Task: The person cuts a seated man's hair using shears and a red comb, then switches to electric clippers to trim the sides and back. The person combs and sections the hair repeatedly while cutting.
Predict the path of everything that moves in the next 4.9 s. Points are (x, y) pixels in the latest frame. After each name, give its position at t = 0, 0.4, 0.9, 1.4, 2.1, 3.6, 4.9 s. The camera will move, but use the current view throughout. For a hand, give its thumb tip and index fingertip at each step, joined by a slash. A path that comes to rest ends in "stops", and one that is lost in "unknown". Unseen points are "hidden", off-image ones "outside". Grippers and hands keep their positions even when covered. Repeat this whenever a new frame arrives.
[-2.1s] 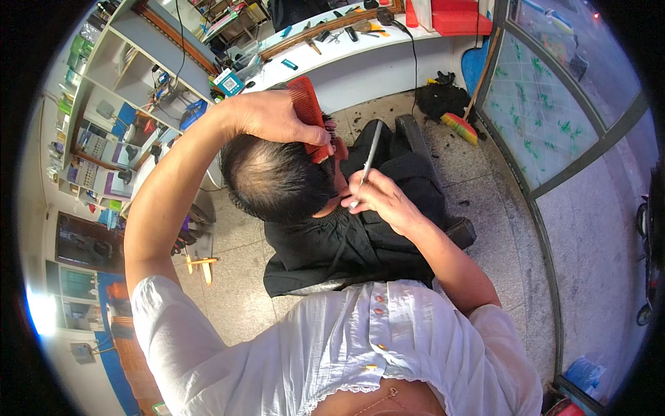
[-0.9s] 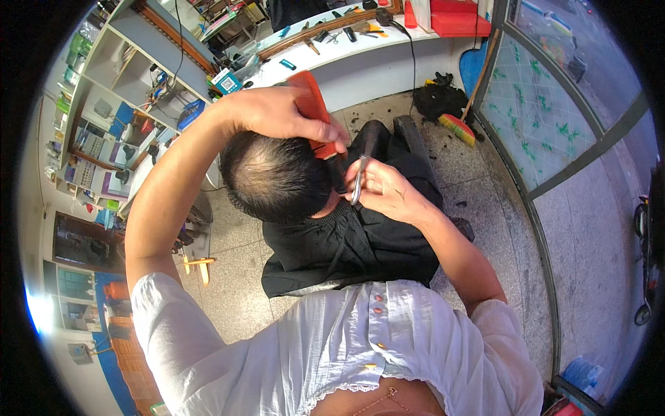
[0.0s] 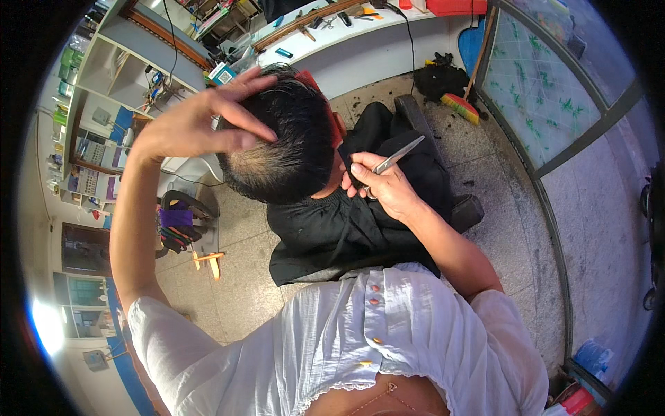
red comb with black handle: (331, 121) (325, 132) (310, 127) (308, 116) (313, 118) (328, 132) (300, 139)
silver hair shears: (393, 160) (390, 176) (367, 156) (337, 165) (340, 158) (387, 178) (339, 154)
left hand: (246, 148)/(265, 131) (304, 159)/(313, 157) (325, 147)/(327, 148) (319, 139)/(318, 137) (326, 144)/(328, 140) (284, 175)/(307, 169) (306, 164)/(312, 159)
right hand: (352, 167)/(343, 169) (349, 181)/(338, 186) (351, 166)/(347, 170) (335, 203)/(341, 186) (338, 189)/(345, 174) (347, 175)/(339, 170) (353, 183)/(351, 170)

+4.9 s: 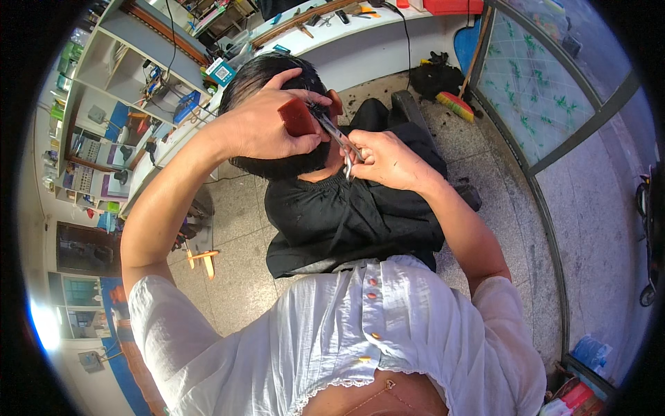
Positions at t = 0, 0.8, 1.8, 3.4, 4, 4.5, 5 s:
red comb with black handle: (303, 122) (334, 73) (312, 149) (273, 93) (316, 75) (340, 42) (352, 136)
silver hair shears: (340, 140) (402, 129) (373, 180) (382, 149) (412, 91) (424, 66) (410, 111)
left hand: (310, 146)/(315, 142) (249, 190)/(262, 177) (313, 176)/(316, 157) (290, 211)/(301, 196) (267, 198)/(274, 184) (286, 165)/(260, 146) (281, 147)/(256, 137)
right hand: (354, 169)/(352, 156) (361, 116)/(352, 109) (345, 166)/(340, 156) (328, 135)/(322, 117) (369, 90)/(360, 80) (377, 61)/(365, 52) (381, 92)/(366, 90)

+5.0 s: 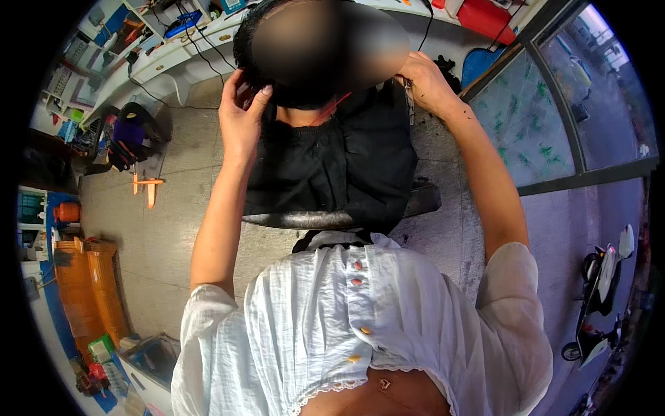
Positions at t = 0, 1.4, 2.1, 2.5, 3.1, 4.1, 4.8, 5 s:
red comb with black handle: (343, 98) (274, 89) (285, 86) (320, 81) (311, 77) (291, 66) (300, 90) (322, 79)
silver hair shears: (409, 96) (316, 150) (323, 143) (365, 148) (350, 150) (353, 104) (368, 125) (384, 126)
left hand: (269, 85)/(247, 68) (229, 90)/(249, 83) (237, 38)/(243, 37) (261, 71)/(281, 75) (299, 99)/(317, 85) (298, 81)/(312, 83) (235, 73)/(249, 75) (253, 62)/(272, 64)
right hand: (389, 68)/(376, 60) (309, 123)/(308, 108) (318, 123)/(315, 108) (340, 119)/(340, 109) (337, 119)/(343, 107) (351, 132)/(354, 118) (347, 112)/(341, 107) (356, 108)/(347, 102)

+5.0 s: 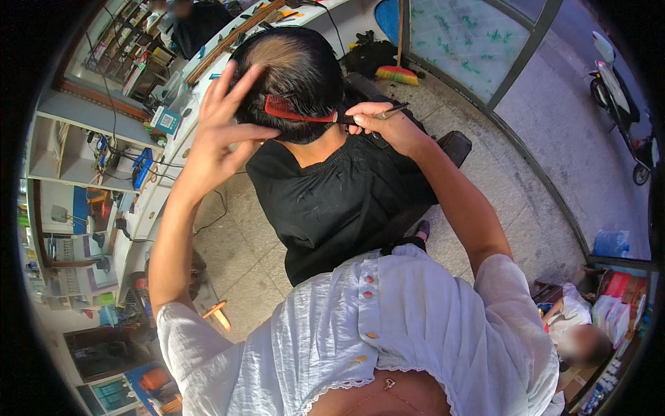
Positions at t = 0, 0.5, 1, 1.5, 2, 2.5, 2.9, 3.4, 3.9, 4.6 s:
red comb with black handle: (310, 114) (335, 64) (291, 98) (294, 97) (287, 100) (280, 103) (305, 137) (308, 143) (343, 132) (333, 139)
silver hair shears: (387, 113) (395, 104) (373, 90) (344, 97) (406, 114) (377, 172) (386, 183) (369, 176) (402, 127) (400, 101)
left hand: (249, 136)/(268, 126) (321, 117)/(331, 98) (319, 103)/(327, 97) (319, 108)/(328, 100) (344, 152)/(359, 137) (287, 190)/(309, 164) (280, 216)/(290, 200) (288, 219)/(296, 204) (317, 227)/(321, 211) (333, 253)/(336, 238)
right hand: (355, 116)/(343, 118) (360, 100)/(346, 100) (366, 118)/(363, 110) (361, 125)/(358, 112) (384, 115)/(382, 104) (358, 133)/(342, 107) (384, 153)/(363, 132) (372, 145)/(349, 132) (393, 104)/(372, 99) (373, 83)/(356, 81)

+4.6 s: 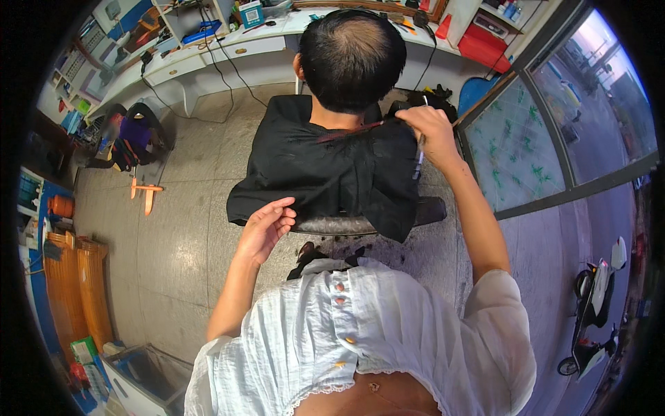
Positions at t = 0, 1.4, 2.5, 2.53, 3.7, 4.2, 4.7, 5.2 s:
red comb with black handle: (353, 130) (305, 74) (144, 203) (145, 200) (177, 80) (202, 63) (249, 29) (261, 31)
silver hair shears: (421, 146) (291, 121) (164, 190) (167, 184) (215, 67) (298, 22) (321, 17) (324, 17)
left hand: (280, 208)/(292, 200) (190, 205)/(201, 199) (150, 191)/(167, 183) (151, 186)/(167, 179) (184, 81)/(188, 82) (204, 67)/(208, 67) (245, 26)/(252, 35) (256, 33)/(259, 36)
right hand: (414, 119)/(404, 107) (321, 105)/(336, 94) (163, 207)/(167, 215) (166, 201)/(170, 210) (220, 80)/(220, 83) (300, 39)/(303, 37) (327, 27)/(328, 28) (395, 35)/(403, 36)

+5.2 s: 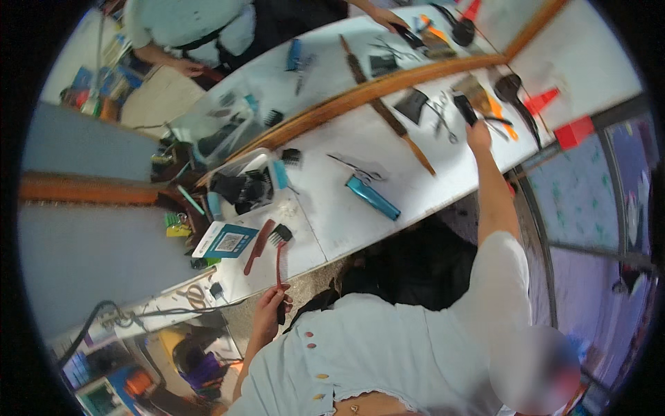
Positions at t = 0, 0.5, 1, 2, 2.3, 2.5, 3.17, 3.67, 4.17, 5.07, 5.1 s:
red comb with black handle: (279, 272) (275, 272) (296, 312) outside outside outside outside stops
black electric hair clipper: (467, 111) (368, 162) (287, 403) outside outside outside outside outside stops
left hand: (280, 292)/(288, 288) (274, 289)/(281, 285) (281, 326)/(286, 327) outside outside outside outside outside stops
right hand: (467, 124)/(478, 122) (390, 186)/(395, 155) (300, 390)/(304, 378) outside outside outside outside outside outside stops

